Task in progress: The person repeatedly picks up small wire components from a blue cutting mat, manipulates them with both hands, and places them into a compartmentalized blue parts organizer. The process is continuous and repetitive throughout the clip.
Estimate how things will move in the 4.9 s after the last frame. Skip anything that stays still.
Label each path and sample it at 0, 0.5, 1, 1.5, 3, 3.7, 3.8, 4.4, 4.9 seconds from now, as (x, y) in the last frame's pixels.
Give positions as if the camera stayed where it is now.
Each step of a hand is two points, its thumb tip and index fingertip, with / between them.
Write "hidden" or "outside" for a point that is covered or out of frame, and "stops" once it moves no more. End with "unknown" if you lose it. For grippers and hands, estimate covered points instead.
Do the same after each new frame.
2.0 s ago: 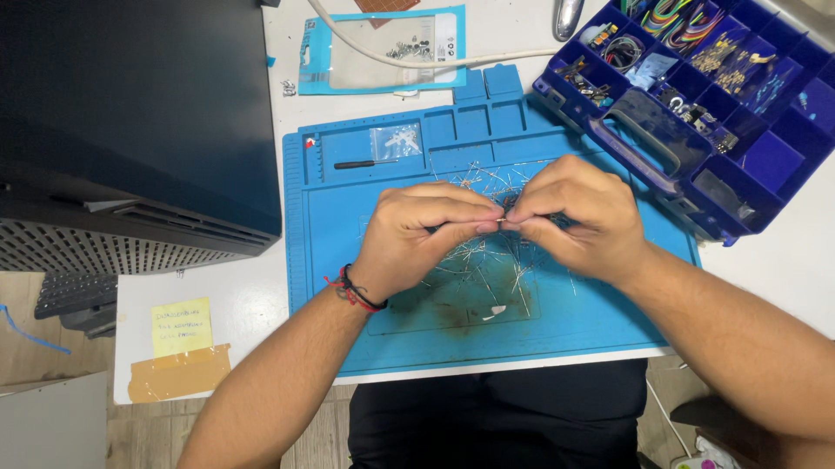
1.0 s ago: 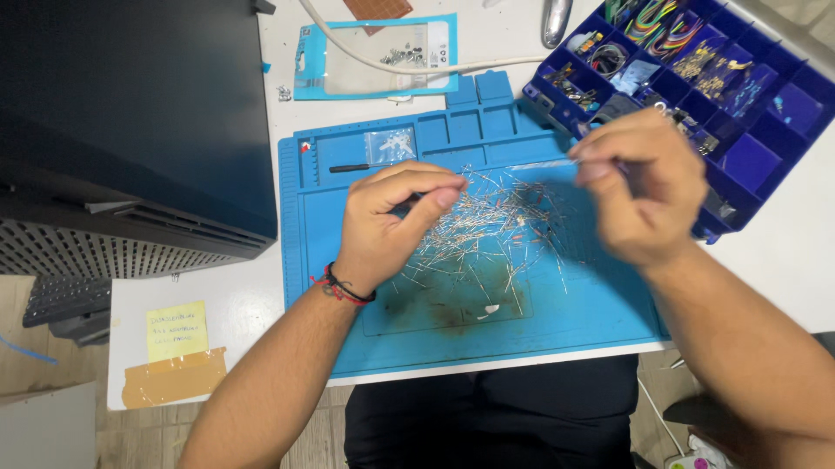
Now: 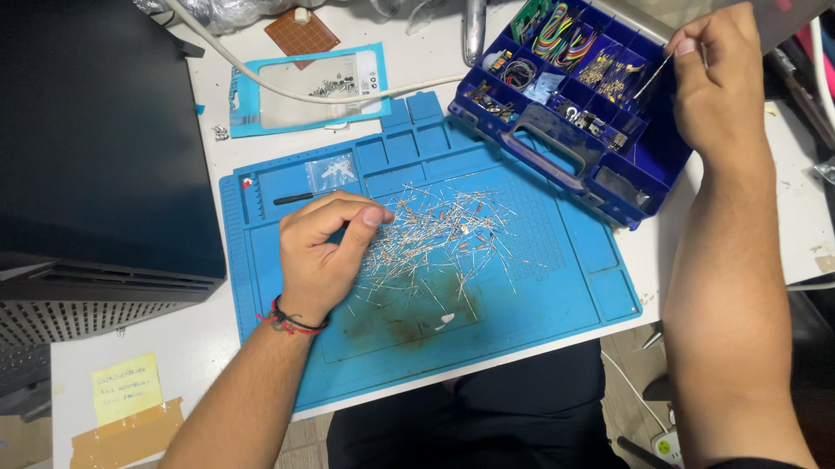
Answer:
LED with long legs: hidden hidden hidden hidden hidden (461, 213) (454, 213) (446, 220) (440, 218)
left hand: (379, 207)/(388, 222) (387, 212)/(389, 222) (427, 266)/(440, 217) (420, 259)/(431, 216) (426, 260)/(431, 235) (427, 255)/(430, 230) (426, 252)/(430, 225) (430, 236)/(434, 228) (422, 230)/(429, 225)
right hand: (684, 43)/(674, 48) (701, 32)/(721, 33) (588, 141)/(601, 144) (468, 232)/(473, 225) (489, 225)/(482, 215) (474, 208)/(474, 211) (470, 206)/(466, 209) (457, 215)/(451, 208) (451, 216)/(449, 211)

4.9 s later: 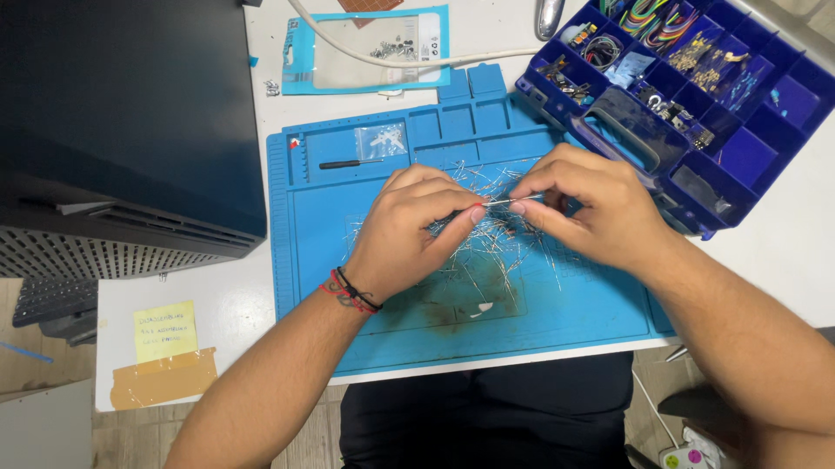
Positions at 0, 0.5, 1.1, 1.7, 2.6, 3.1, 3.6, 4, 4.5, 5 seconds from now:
LED with long legs: (500, 202) (486, 199) (501, 196) (490, 205) (798, 137) (739, 147) stops
left hand: (478, 213)/(486, 208) (463, 199)/(466, 211) (461, 205)/(476, 202) (468, 206)/(476, 206) (462, 191)/(464, 182) (450, 182)/(454, 173) (406, 161)/(406, 164) (428, 199)/(426, 190) (444, 196)/(445, 190) (460, 200)/(463, 193)
right hand: (512, 202)/(510, 196) (513, 212)/(513, 196) (512, 199)/(508, 201) (506, 205)/(501, 205) (830, 156)/(831, 146) outside (462, 204)/(448, 163) (457, 203)/(458, 190) (460, 189)/(465, 185) (474, 191)/(473, 187)

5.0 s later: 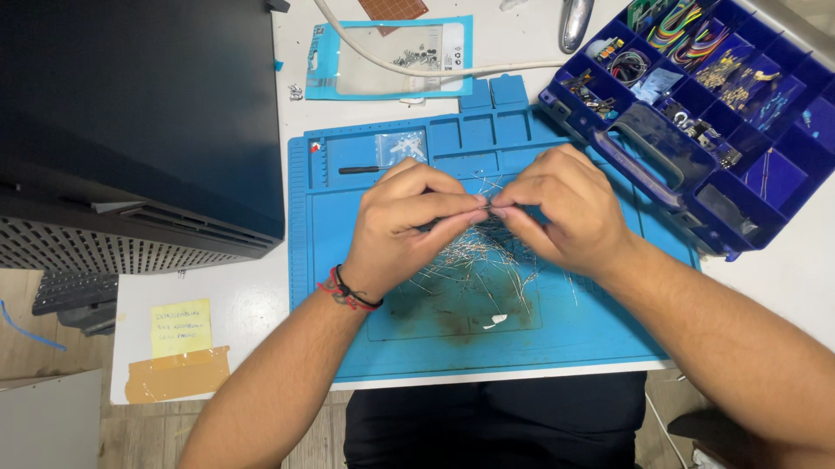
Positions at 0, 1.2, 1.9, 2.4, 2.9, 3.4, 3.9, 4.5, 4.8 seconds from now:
left hand: (481, 211)/(486, 204) (486, 213)/(484, 210) (488, 222)/(483, 221) (492, 224)/(493, 212) (483, 219)/(492, 217) (490, 224)/(496, 216) (491, 217)/(493, 212) (481, 208)/(478, 207) (482, 206)/(477, 208)
right hand: (496, 202)/(495, 198) (494, 205)/(503, 202) (497, 213)/(502, 214) (496, 211)/(501, 212) (499, 209)/(504, 206) (502, 212)/(502, 213) (511, 204)/(507, 206) outside (831, 48)/outside

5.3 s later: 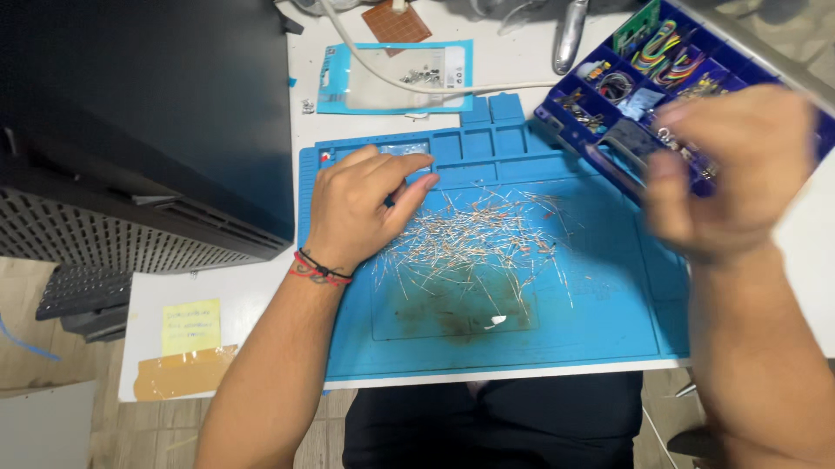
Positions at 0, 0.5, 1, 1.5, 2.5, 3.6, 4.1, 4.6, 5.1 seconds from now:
left hand: (433, 178)/(431, 168) (462, 245)/(460, 226) (466, 248)/(464, 237) (469, 241)/(464, 235) (477, 212)/(479, 208) (481, 219)/(481, 217) (477, 216)/(475, 217) (490, 223)/(486, 217) (482, 220)/(481, 221)
right hand: (660, 152)/(666, 124) (496, 208)/(498, 193) (494, 202)/(503, 198) (493, 206)/(503, 200) (491, 206)/(494, 205) (492, 210)/(495, 217) (492, 206)/(491, 209) (492, 215)/(493, 213) (494, 220)/(493, 219)

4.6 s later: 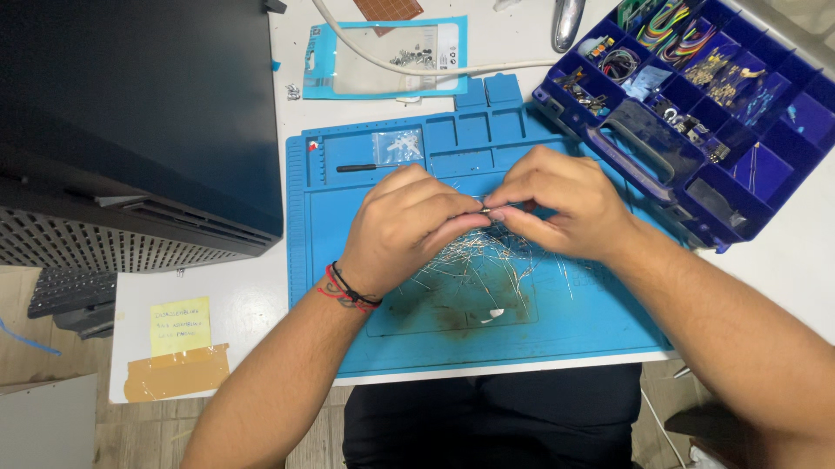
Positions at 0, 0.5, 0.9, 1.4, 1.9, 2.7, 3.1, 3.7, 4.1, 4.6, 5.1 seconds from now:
small axial diode with wire leads: hidden hidden hidden hidden hidden hidden hidden (476, 210) (478, 203) (489, 206) (501, 221)
left hand: (487, 215)/(483, 209) (479, 212)/(477, 213) (478, 211)/(475, 215) (485, 218)/(474, 198) (480, 215)/(476, 207) (465, 237)/(459, 217) (464, 224)/(459, 221) (460, 208)/(456, 208) (472, 211)/(471, 203) (478, 208)/(475, 210) (488, 220)/(484, 229)
right hand: (490, 206)/(490, 203) (491, 211)/(491, 210) (492, 209)/(491, 210) (713, 59)/(682, 58) (792, 28)/outside (494, 229)/(506, 209) (491, 214)/(495, 209) (486, 215)/(491, 210) (490, 201)/(496, 198) (497, 202)/(499, 201) (495, 215)/(507, 220)

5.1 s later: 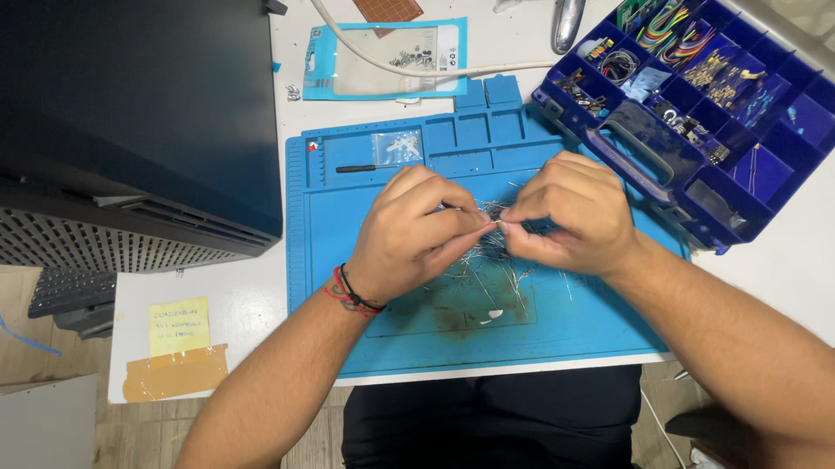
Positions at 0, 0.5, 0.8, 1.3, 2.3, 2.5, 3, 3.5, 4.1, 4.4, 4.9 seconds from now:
small axial diode with wire leads: (498, 221) (499, 223) (501, 227) (498, 222) (504, 223) (504, 223) (564, 177) (743, 52) hidden hidden hidden
left hand: (486, 221)/(481, 229) (491, 222)/(495, 223) (492, 228)/(495, 232) (490, 223)/(497, 220) (489, 229)/(489, 233) (490, 230)/(491, 232) (476, 225)/(475, 178) (473, 212)/(476, 194) (479, 219)/(475, 202) (480, 222)/(475, 212) (476, 245)/(479, 220)
right hand: (492, 215)/(505, 221) (494, 216)/(507, 222) (494, 220)/(508, 225) (497, 217)/(501, 217) (506, 213)/(517, 220) (509, 216)/(520, 223) (606, 159)/(590, 169) (782, 40)/(784, 32) (785, 33)/outside (656, 105)/(690, 96) (540, 207)/(545, 205)

